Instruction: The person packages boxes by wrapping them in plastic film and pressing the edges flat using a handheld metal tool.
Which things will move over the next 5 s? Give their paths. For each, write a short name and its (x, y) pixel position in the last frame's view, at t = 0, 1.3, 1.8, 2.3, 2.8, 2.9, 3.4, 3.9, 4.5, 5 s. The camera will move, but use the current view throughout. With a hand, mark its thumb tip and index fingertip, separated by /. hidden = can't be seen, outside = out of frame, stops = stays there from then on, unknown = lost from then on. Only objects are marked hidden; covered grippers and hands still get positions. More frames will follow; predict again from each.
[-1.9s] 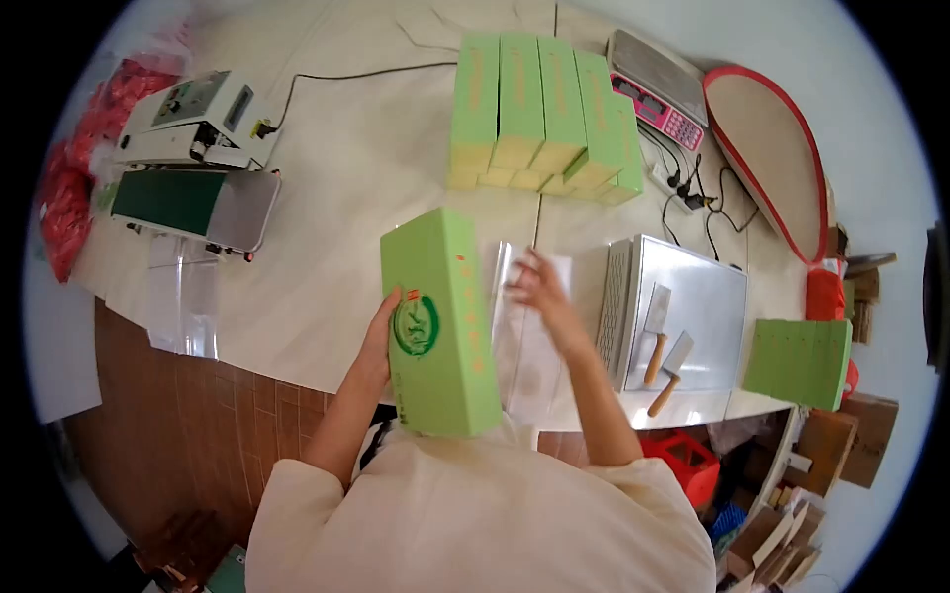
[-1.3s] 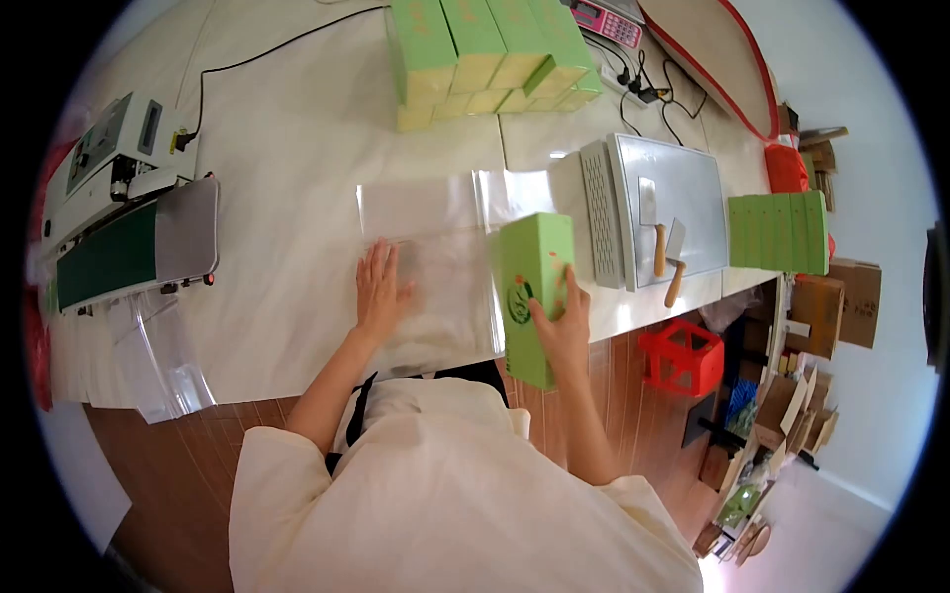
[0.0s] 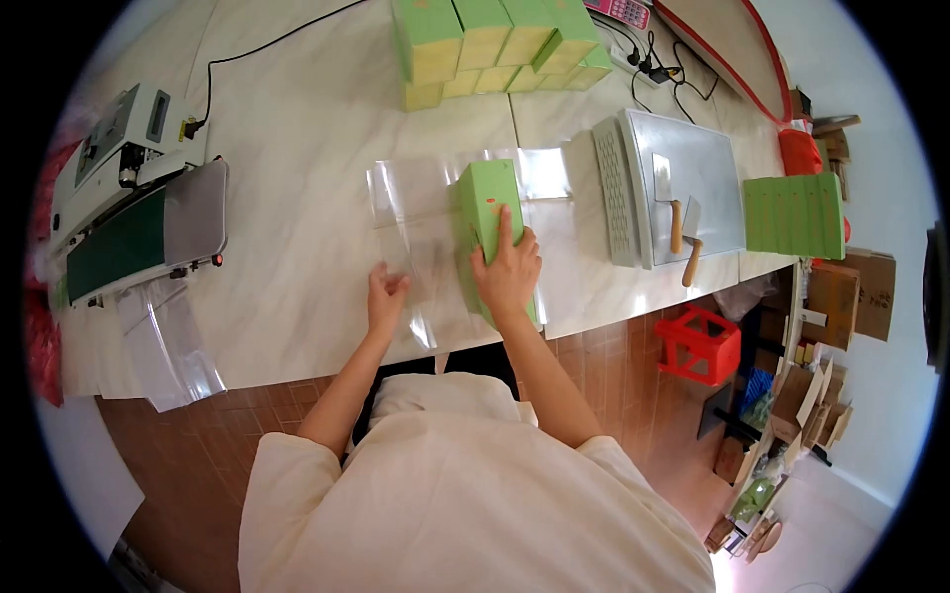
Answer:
clear plastic film sheet: (433, 282) (429, 280) (432, 277) (437, 280) (453, 281) (456, 284) (464, 286) (457, 270) stops
left hand: (399, 277)/(382, 260) (396, 285)/(404, 304) (401, 292)/(412, 299) (399, 293)/(403, 298) (411, 296)/(373, 274) (413, 295)/(376, 271) (493, 252)/(465, 231) (500, 264)/(480, 249) (510, 274)/(473, 256) (508, 274)/(470, 255)
right hand: (480, 251)/(510, 207) (434, 335)/(436, 332) (430, 339)/(448, 342) (451, 334)/(468, 339) (497, 330)/(501, 342) (511, 329)/(509, 345) (525, 334)/(518, 350) (479, 245)/(496, 207) (534, 291)/(540, 274) (534, 284)/(525, 273)

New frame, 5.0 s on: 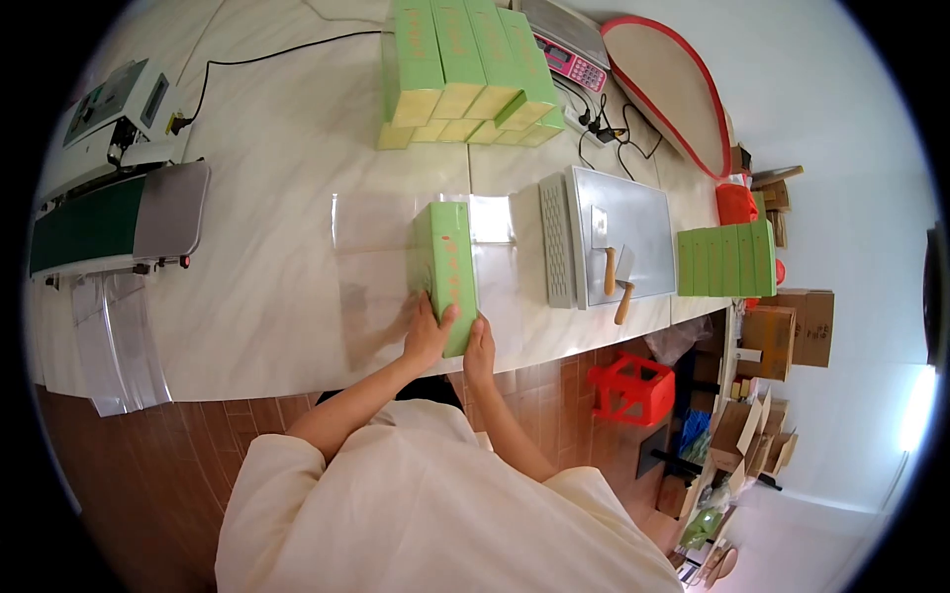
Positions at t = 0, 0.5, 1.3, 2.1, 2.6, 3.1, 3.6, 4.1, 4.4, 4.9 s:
long green box: (450, 276) (448, 270) (448, 267) (463, 315) (457, 314) (466, 308) (466, 307) (466, 272) stops
clear plastic film sheet: (411, 304) (411, 304) (411, 304) (435, 297) (425, 289) (446, 273) (462, 270) (473, 278) (473, 281) (467, 286)
right hand: (479, 318)/(471, 309) (479, 312)/(470, 302) (431, 298)/(449, 255) (491, 342)/(453, 327) (481, 337)/(450, 328) (485, 329)/(456, 323) (482, 326)/(454, 320) (476, 295)/(447, 281) (479, 296)/(456, 275) (480, 287)/(469, 265)

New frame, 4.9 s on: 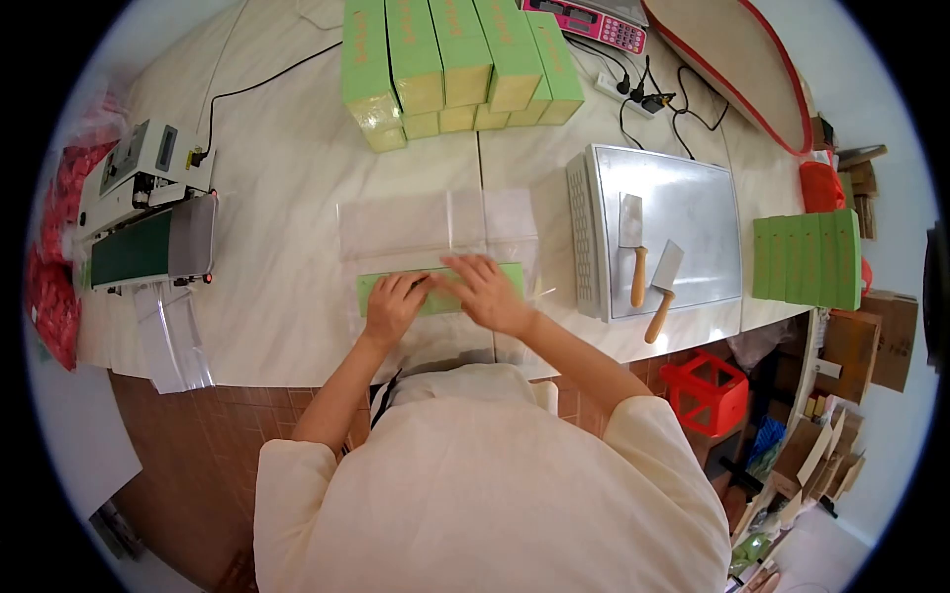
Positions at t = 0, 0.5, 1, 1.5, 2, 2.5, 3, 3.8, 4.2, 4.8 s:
left hand: (422, 292)/(431, 276) (420, 292)/(431, 277) (423, 295)/(435, 282) (335, 283)/(324, 273) (324, 289)/(323, 293) (405, 316)/(406, 286) (405, 315)/(405, 287) (405, 316)/(405, 298) (402, 314)/(399, 303) (405, 314)/(398, 310)
right hand: (459, 299)/(438, 278) (543, 289)/(540, 284) (463, 316)/(453, 279) (473, 310)/(454, 280) (472, 308)/(454, 279) (488, 298)/(511, 264) (526, 271)/(526, 278) (526, 310)/(537, 298) (520, 283)/(517, 283) (523, 276)/(522, 278)

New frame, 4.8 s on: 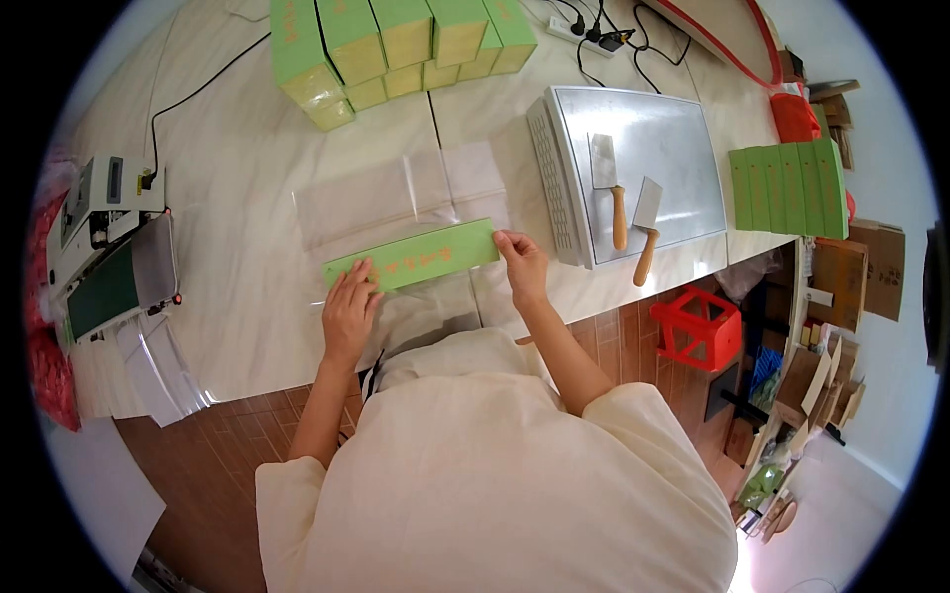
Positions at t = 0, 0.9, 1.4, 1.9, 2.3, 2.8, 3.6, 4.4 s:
clear plastic film sheet: (417, 276) (421, 282) (420, 279) (413, 269) (406, 263) stops
left hand: (378, 293)/(370, 290) (375, 297)/(370, 299) (368, 288)/(362, 285) (368, 277)/(360, 275) (357, 283)/(348, 279) (344, 282)/(334, 283) stops
right hand: (496, 233)/(495, 235) (492, 292)/(503, 266) (523, 244)/(524, 241) (433, 270)/(427, 246) (421, 259)/(421, 251) (422, 257)/(424, 249) (476, 246)/(484, 242) (474, 235)/(469, 228)

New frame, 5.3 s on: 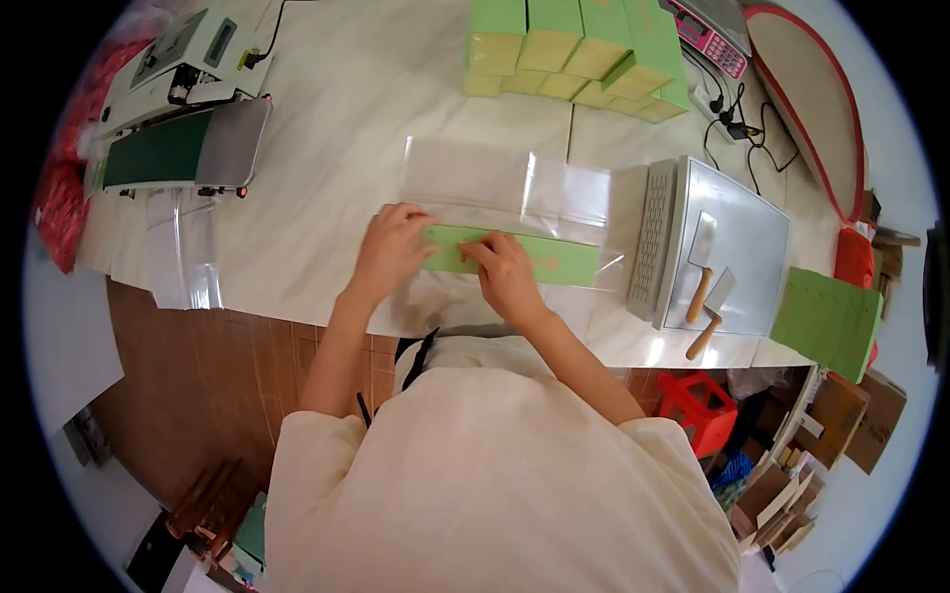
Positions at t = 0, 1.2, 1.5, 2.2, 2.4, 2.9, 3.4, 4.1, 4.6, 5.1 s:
metal spatula with wooden handle: (701, 265) (674, 237) (534, 293) (546, 249) (546, 240) (537, 276) (543, 296) (590, 295) (628, 289) (501, 281)
left hand: (428, 238)/(431, 217) (456, 247)/(455, 227) (456, 247)/(455, 227) (459, 247)/(456, 227) (459, 247)/(456, 227) (460, 248)/(458, 227) (462, 248)/(459, 226) (461, 248)/(459, 227) (454, 248)/(449, 223) (407, 247)/(414, 248)
right hand: (483, 263)/(466, 248) (680, 265)/(683, 258) (553, 306)/(552, 296) (566, 258)/(561, 248) (568, 252)/(566, 243) (539, 302)/(545, 293) (540, 317)/(550, 323) (587, 313)/(593, 319) (624, 308)/(622, 304) (516, 288)/(519, 276)

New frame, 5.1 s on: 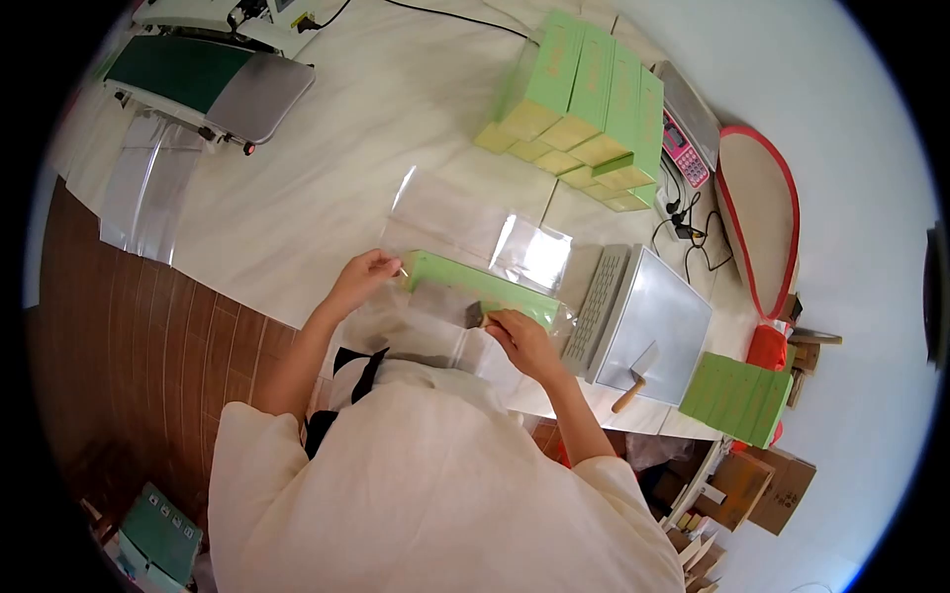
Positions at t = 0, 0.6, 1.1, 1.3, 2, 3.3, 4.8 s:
long green box: (478, 289) (481, 293) (483, 291) (483, 291) (481, 293) (480, 290) (498, 294)
clear plastic film sheet: (481, 291) (483, 296) (485, 294) (485, 294) (482, 295) (481, 293) (506, 303)
metal spatula with wooden handle: (477, 314) (473, 270) (502, 300) (477, 319) (537, 344) (645, 343) (665, 351)
left hand: (396, 262)/(397, 265) (400, 252)/(398, 260) (400, 250)/(394, 262) (400, 248)/(396, 261) (388, 242)/(392, 260) (391, 239)/(393, 255) (449, 239)/(459, 209)
right hand: (494, 322)/(497, 313) (481, 287)/(484, 280) (511, 319)/(515, 313) (478, 337)/(483, 328) (519, 358)/(523, 358) (638, 343)/(631, 348) (565, 337)/(603, 320)

